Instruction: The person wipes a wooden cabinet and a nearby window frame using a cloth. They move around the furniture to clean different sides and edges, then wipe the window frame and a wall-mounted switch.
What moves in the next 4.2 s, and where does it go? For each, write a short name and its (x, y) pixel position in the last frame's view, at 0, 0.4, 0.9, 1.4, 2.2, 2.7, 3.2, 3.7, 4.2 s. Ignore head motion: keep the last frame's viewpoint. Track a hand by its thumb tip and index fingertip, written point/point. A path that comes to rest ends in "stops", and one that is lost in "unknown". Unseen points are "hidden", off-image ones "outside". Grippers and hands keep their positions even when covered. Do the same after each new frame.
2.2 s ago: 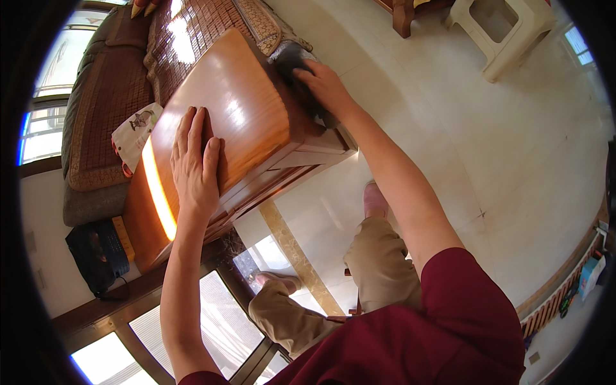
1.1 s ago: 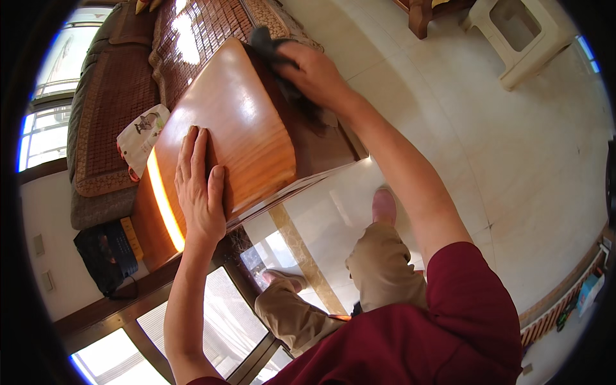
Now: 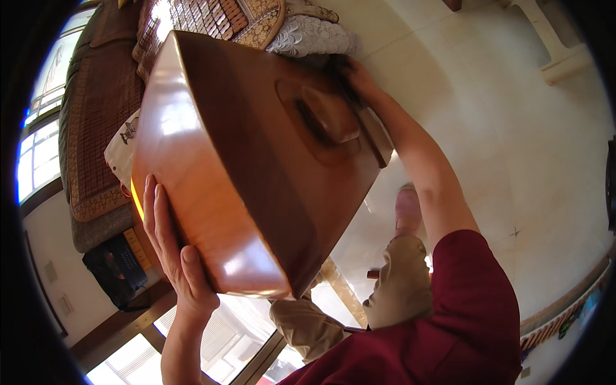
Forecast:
gray and yellow-green cleaning cloth: (338, 68) (370, 101) (391, 143) (368, 128) (378, 148) (380, 154) (290, 65) (340, 236) (340, 205)
left hand: (183, 250)/(158, 184) (186, 254)/(157, 190) (190, 256)/(160, 192) (188, 246)/(164, 185) (187, 230)/(167, 174) (187, 218)/(164, 167) (194, 220)/(170, 170) (197, 224)/(177, 179) (201, 222)/(188, 191)
right hand: (337, 69)/(335, 59) (368, 105)/(366, 102) (391, 149)/(393, 146) (371, 143)/(371, 135) (376, 154)/(377, 145) (378, 164)/(379, 155) (255, 35)/(262, 27) (338, 247)/(328, 225) (328, 229)/(318, 233)

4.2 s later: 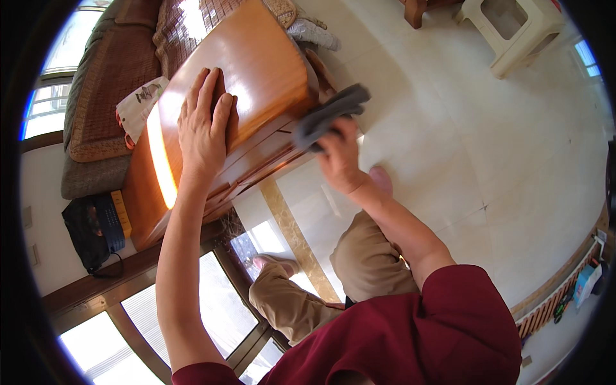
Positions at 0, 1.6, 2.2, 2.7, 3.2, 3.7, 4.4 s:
gray and yellow-green cleaning cloth: (327, 116) (335, 159) (348, 150) (344, 98) (351, 106) (334, 144) (353, 162)
left hand: (228, 102)/(226, 81) (232, 92)/(226, 60) (217, 100)/(212, 72) (215, 107)/(212, 77) (226, 96)/(217, 66) (233, 100)/(232, 81) (237, 106)/(236, 87)
right hand: (316, 144)/(310, 132) (343, 148)/(348, 143) (355, 144)/(365, 138) (346, 100)/(339, 93) (354, 102)/(349, 92) (338, 137)/(353, 125) (354, 158)/(358, 147)

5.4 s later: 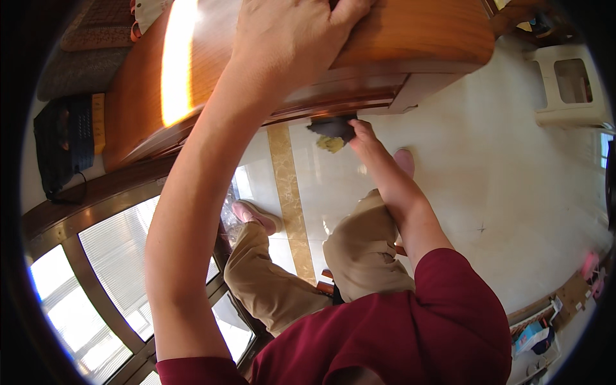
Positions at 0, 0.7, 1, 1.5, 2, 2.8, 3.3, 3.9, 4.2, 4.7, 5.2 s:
gray and yellow-green cleaning cloth: (333, 131) (354, 129) (380, 131) (381, 156) (325, 264) (216, 269) (167, 287) (160, 272) (151, 261) (144, 208) (66, 197)
small wooden folding stool with black straps: (327, 284) (327, 284) (327, 284) (327, 284) (327, 284) (327, 284) (327, 284) (327, 284) (280, 258) (254, 241) (264, 238)
left hand: (360, 8)/outside outside outside outside (290, 249)/(288, 221) (189, 269)/(192, 256) (193, 318)/(168, 298) (211, 277)/(214, 270) (308, 254)/(315, 251) (268, 255)/(283, 255) (208, 257)/(208, 251)
right hand: (347, 118)/(345, 116) (364, 125)/(363, 114) (379, 125)/(379, 116) (395, 153)/(379, 126) (345, 249)/(324, 238) (208, 232)/(200, 233) (165, 274)/(165, 268) (165, 277)/(148, 274) (158, 268)/(147, 266) (134, 205)/(140, 209) (60, 197)/(58, 193)

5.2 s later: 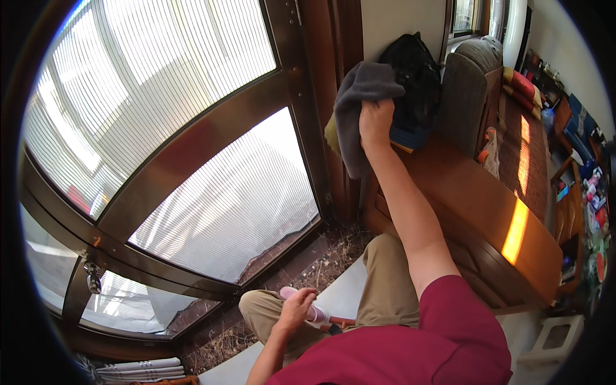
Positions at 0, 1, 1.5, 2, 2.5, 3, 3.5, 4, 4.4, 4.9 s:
gray and yellow-green cleaning cloth: (360, 101) (343, 28) (340, 41) (350, 100) (350, 181) (345, 201) (341, 227) (341, 213) (343, 189) (321, 208)
left hand: (314, 296)/(314, 291) (275, 282)/(274, 281) (275, 273)/(275, 273) (274, 275)/(273, 275) (276, 276)/(275, 276) (279, 238)/(281, 234) (282, 250)/(283, 247) (284, 249)/(285, 246) (282, 242)/(284, 240) (330, 231)/(322, 213)
right hand: (362, 90)/(361, 83) (333, 27)/(342, 5) (327, 45)/(338, 22) (332, 105)/(351, 88) (339, 177)/(345, 171) (357, 190)/(357, 187) (357, 216)/(353, 213) (353, 202)/(349, 198) (355, 172)/(352, 170) (324, 213)/(317, 206)

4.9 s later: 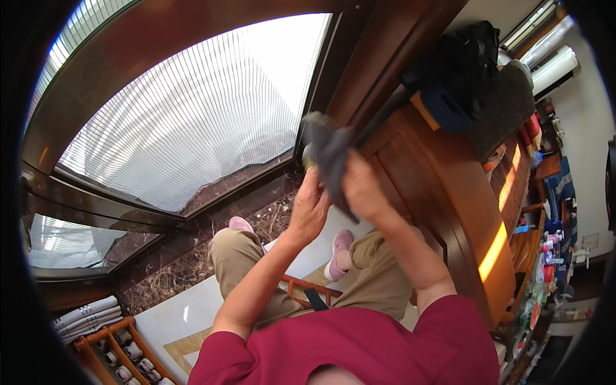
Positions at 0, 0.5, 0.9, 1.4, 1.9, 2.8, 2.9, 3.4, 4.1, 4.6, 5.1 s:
gray and yellow-green cleaning cloth: (328, 156) (354, 53) (373, 47) (323, 154) (314, 167) outside outside outside outside outside hidden
left hand: (328, 187)/(325, 161) (364, 72)/(358, 60) (382, 48)/(375, 35) (333, 151)/(328, 150) (323, 158)/(317, 157) outside outside outside unknown
right hand: (333, 165)/(324, 152) (442, 195)/(449, 168) (441, 198)/(449, 168) (445, 200)/(451, 171) (450, 205)/(456, 175) (437, 197)/(447, 170) stops

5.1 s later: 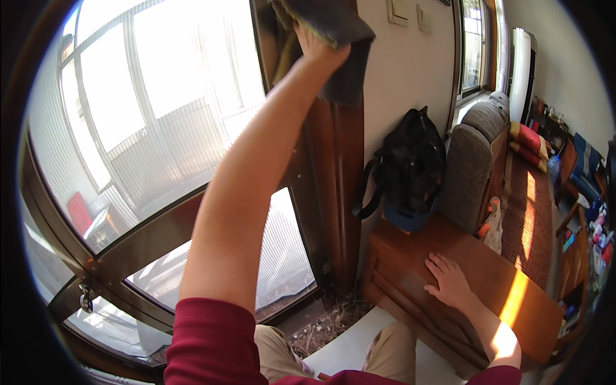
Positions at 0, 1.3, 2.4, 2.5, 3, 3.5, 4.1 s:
gray and yellow-green cleaning cloth: (332, 34) outside (252, 63) (251, 42) (253, 117) (240, 139) (91, 189)
left hand: (344, 32)/(334, 7) outside (260, 68)/(251, 31) (258, 42)/(256, 6) (253, 112)/(255, 93) (240, 138)/(251, 108) (91, 177)/(74, 162)

